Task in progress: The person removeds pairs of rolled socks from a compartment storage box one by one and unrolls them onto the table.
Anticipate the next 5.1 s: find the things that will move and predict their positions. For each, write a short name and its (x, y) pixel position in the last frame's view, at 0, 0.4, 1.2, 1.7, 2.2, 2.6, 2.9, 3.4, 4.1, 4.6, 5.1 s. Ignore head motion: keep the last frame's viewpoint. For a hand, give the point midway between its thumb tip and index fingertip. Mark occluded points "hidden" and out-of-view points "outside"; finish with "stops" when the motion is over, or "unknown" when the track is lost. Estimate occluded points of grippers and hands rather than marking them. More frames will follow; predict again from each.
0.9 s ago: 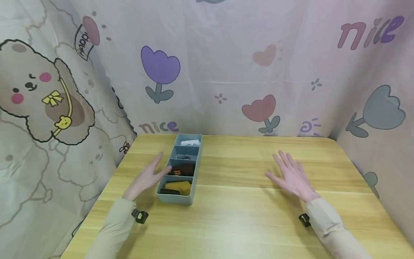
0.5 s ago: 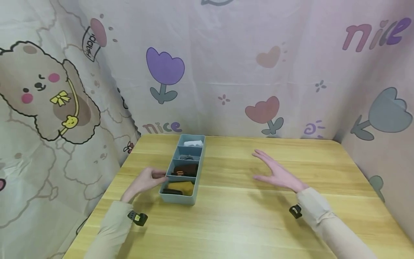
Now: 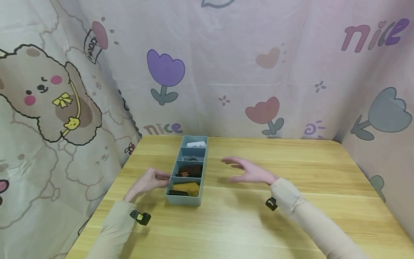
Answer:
mustard sock with striped cuff: (185, 189) (185, 189) (183, 189) (181, 191) (181, 190) (181, 188) (184, 181) (211, 177) (237, 184) (243, 186) (244, 185)
left hand: (166, 181) (168, 182) (168, 182) (168, 182) (167, 181) (168, 180) (167, 180) (165, 177) (225, 184) (235, 187) (236, 189)
right hand: (222, 171) (193, 178) (172, 192) (172, 194) (174, 195) (174, 192) (177, 184) (206, 180) (237, 186) (243, 188) (243, 187)

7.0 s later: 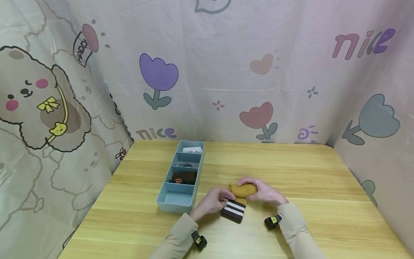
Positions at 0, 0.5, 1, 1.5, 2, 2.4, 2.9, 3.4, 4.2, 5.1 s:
right hand: (239, 196) (238, 188) (237, 182) (237, 183) (237, 181) (236, 177) (236, 177) (236, 173) (235, 170) (234, 168)

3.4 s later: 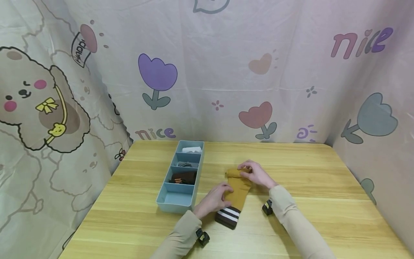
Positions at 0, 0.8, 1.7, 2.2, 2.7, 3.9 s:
right hand: (236, 173) (235, 169) (234, 168) (232, 168) (232, 164) (232, 159)

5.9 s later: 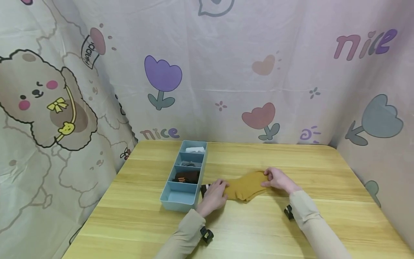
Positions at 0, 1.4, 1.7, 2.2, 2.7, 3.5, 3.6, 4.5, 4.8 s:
mustard sock with striped cuff: (242, 188) (245, 183) (244, 183) (243, 181) (242, 178) (241, 177) (242, 177) (242, 176) (248, 172)
mustard sock with striped cuff: hidden hidden (243, 193) (244, 192) (243, 191) (241, 189) (241, 189) (243, 184) (243, 184)
left hand: (224, 192) (234, 178) (232, 176) (231, 167) (227, 161) (225, 158) (223, 158) (227, 157) (232, 155)
right hand: (260, 182) (263, 188) (259, 189) (259, 192) (259, 195) (258, 195) (258, 195) (256, 194) (264, 186)

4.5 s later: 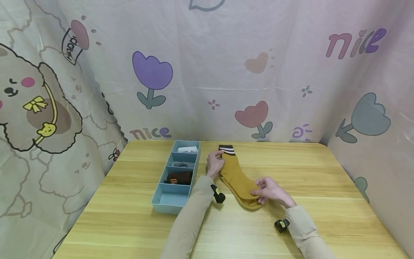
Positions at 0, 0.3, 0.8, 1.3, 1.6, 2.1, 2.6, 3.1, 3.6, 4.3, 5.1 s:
mustard sock with striped cuff: (235, 176) (241, 171) (254, 170) (257, 172) (258, 173) (257, 172) (258, 171) (265, 171) (270, 171) (273, 170) (285, 169)
mustard sock with striped cuff: (234, 189) (234, 189) (234, 189) (234, 189) (234, 189) (238, 185) (240, 186) (247, 185) (252, 185) (255, 182) (267, 178)
left hand: (220, 157) (225, 154) (236, 156) (239, 159) (239, 162) (243, 167) (248, 169) (255, 169) (260, 168) (264, 174) (275, 170)
right hand: (250, 194) (258, 186) (273, 183) (276, 185) (279, 183) (254, 190) (255, 193) (262, 192) (267, 192) (270, 191) (280, 188)

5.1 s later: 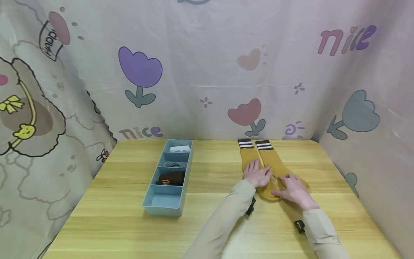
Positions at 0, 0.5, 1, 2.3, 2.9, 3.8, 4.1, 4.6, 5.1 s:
mustard sock with striped cuff: (261, 181) (262, 180) (269, 186) stops
left hand: (268, 168) (271, 167) (272, 166) (204, 164) (151, 176) (146, 191) stops
right hand: (274, 187) (276, 185) (282, 185) (253, 175) (217, 167) (168, 176) (163, 184) (159, 189) (159, 190)

